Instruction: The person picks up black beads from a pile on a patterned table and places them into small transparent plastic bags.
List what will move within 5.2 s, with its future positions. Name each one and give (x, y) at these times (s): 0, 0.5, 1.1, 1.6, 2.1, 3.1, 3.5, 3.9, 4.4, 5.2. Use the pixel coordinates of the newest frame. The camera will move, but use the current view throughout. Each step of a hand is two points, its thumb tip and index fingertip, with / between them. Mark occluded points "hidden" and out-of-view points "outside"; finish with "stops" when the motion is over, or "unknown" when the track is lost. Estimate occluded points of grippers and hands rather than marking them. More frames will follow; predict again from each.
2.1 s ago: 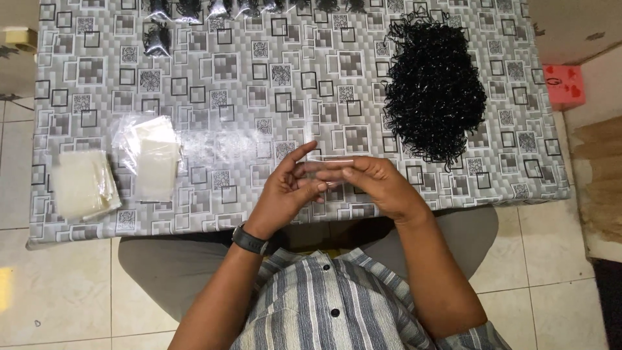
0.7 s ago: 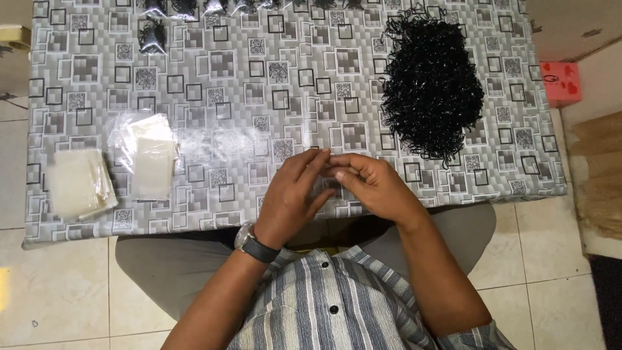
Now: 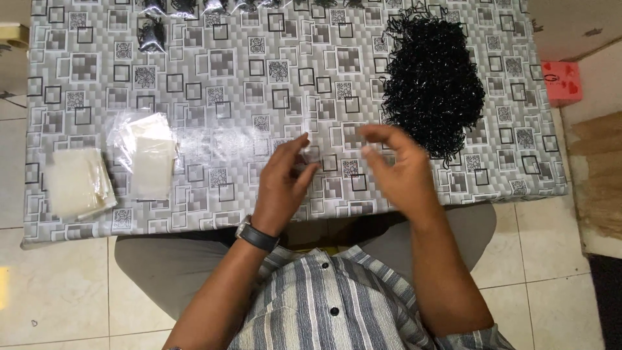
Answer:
small transparent plastic bag: (307, 158) (299, 148) (304, 148) (304, 150) (306, 150) (303, 149) stops
pinch of black bands: hidden (425, 118) (345, 130) (321, 138) (319, 138) hidden hidden hidden hidden hidden
pinch of black bands: hidden hidden hidden hidden hidden (426, 116) (362, 115) (326, 131) (324, 129) hidden
left hand: (316, 167)/(306, 136) (313, 154)/(300, 118) (318, 155)/(305, 121) (316, 156)/(305, 122) (316, 157)/(306, 122) (315, 156)/(300, 121) (318, 156)/(304, 121) (317, 156)/(302, 121) (316, 157)/(301, 120) (313, 154)/(293, 118)
right hand: (366, 153)/(360, 133) (425, 122)/(424, 116) (352, 130)/(348, 120) (334, 140)/(331, 135) (331, 139)/(327, 133) (419, 121)/(423, 110) (360, 121)/(368, 108) (330, 132)/(326, 125) (329, 131)/(322, 118) (356, 117)/(351, 112)

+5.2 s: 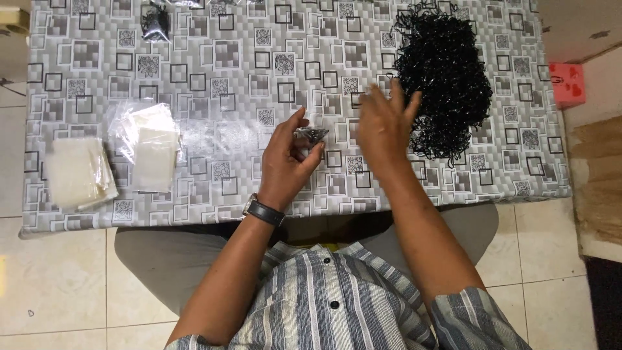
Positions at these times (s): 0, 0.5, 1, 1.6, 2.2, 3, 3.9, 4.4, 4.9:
pinch of black bands: hidden hidden hidden (398, 102) (334, 120) (329, 127) hidden hidden hidden
right hand: (364, 110)/(358, 104) (424, 110)/(423, 101) (372, 126)/(372, 113) (398, 112)/(403, 99) (340, 123)/(332, 114) (338, 127)/(330, 120) (415, 127)/(429, 109) (371, 121)/(375, 108) (337, 124)/(336, 117)

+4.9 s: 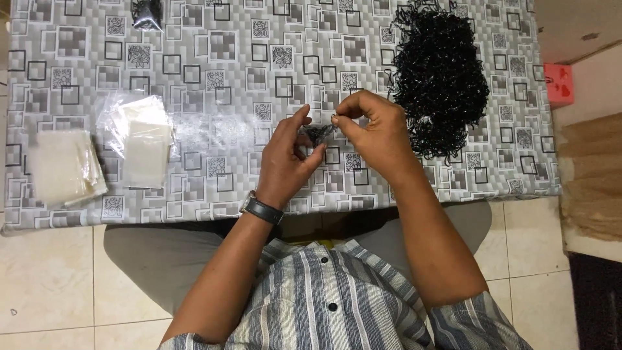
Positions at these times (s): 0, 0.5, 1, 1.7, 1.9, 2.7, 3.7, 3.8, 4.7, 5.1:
left hand: (320, 148)/(305, 106) (319, 147)/(304, 106) (327, 150)/(309, 108) (317, 144)/(313, 122) (320, 149)/(319, 131) (318, 154)/(319, 128) (322, 154)/(320, 120) (320, 157)/(318, 124) stops
right hand: (336, 119)/(336, 112) (335, 114)/(328, 108) (335, 133)/(335, 110) (406, 125)/(404, 120) (386, 121)/(388, 111) (337, 126)/(322, 121) (341, 129)/(319, 116) (342, 126)/(322, 111) (340, 126)/(341, 127) (326, 128)/(325, 129)

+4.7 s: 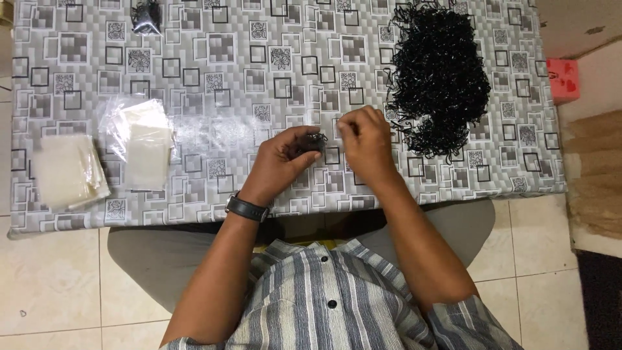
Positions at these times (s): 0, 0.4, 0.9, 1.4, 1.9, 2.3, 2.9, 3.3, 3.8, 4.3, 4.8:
pinch of black bands: hidden hidden hidden hidden hidden hidden hidden (414, 104) (341, 120) (318, 130) (318, 129)
right hand: (341, 125)/(342, 127) (326, 128)/(325, 129) (410, 129)/(409, 123) (414, 151)/(429, 129) (414, 106)/(438, 82) (430, 97)/(430, 92) (407, 105)/(409, 96) (413, 106)/(412, 99) (348, 122)/(348, 114) (327, 128)/(315, 122) (328, 126)/(313, 118)

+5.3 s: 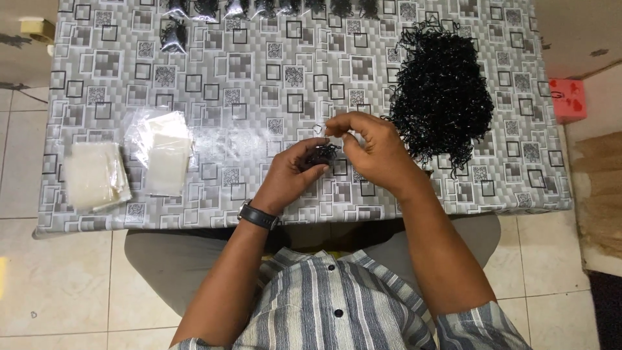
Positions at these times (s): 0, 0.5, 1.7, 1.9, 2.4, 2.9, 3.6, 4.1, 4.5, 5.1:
small transparent plastic bag: (319, 156) (316, 155) (308, 145) (274, 117) (199, 37) stops
left hand: (327, 168)/(327, 137) (327, 168)/(324, 138) (318, 153)/(312, 133) (282, 123)/(276, 117) (208, 43)/(182, 23) (248, 73)/(228, 50) (263, 99)/(265, 84) (271, 133)/(279, 120) (268, 137)/(277, 124) (268, 140)/(275, 125)
right hand: (346, 139)/(325, 128) (351, 135)/(329, 117) (340, 151)/(349, 132) (343, 149)/(354, 130) (341, 148)/(353, 128) (342, 145)/(356, 126) (347, 142)/(369, 123) (347, 153)/(348, 136) (414, 143)/(418, 128) (440, 135)/(443, 129)

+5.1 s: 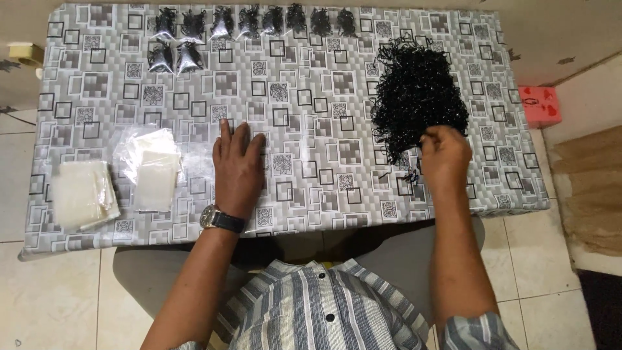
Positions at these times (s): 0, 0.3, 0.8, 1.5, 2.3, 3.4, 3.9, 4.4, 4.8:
small transparent plastic bag: hidden hidden hidden (158, 193) (132, 175) (319, 170) (325, 169) (324, 171) (320, 173)
left hand: (257, 152)/(263, 138) (257, 152)/(263, 137) (190, 178)/(176, 159) (164, 177)/(164, 175) (126, 160)/(129, 149) (305, 160)/(308, 156) (317, 165)/(316, 161) (320, 173)/(308, 147) (313, 162)/(313, 163)
right hand: (422, 142)/(425, 135) (403, 125)/(421, 104) (431, 134)/(441, 116) (378, 169)/(397, 135) (443, 125)/(446, 111) (331, 176)/(337, 157) (332, 156)/(328, 154) (332, 164)/(332, 173) (324, 170)/(326, 174)

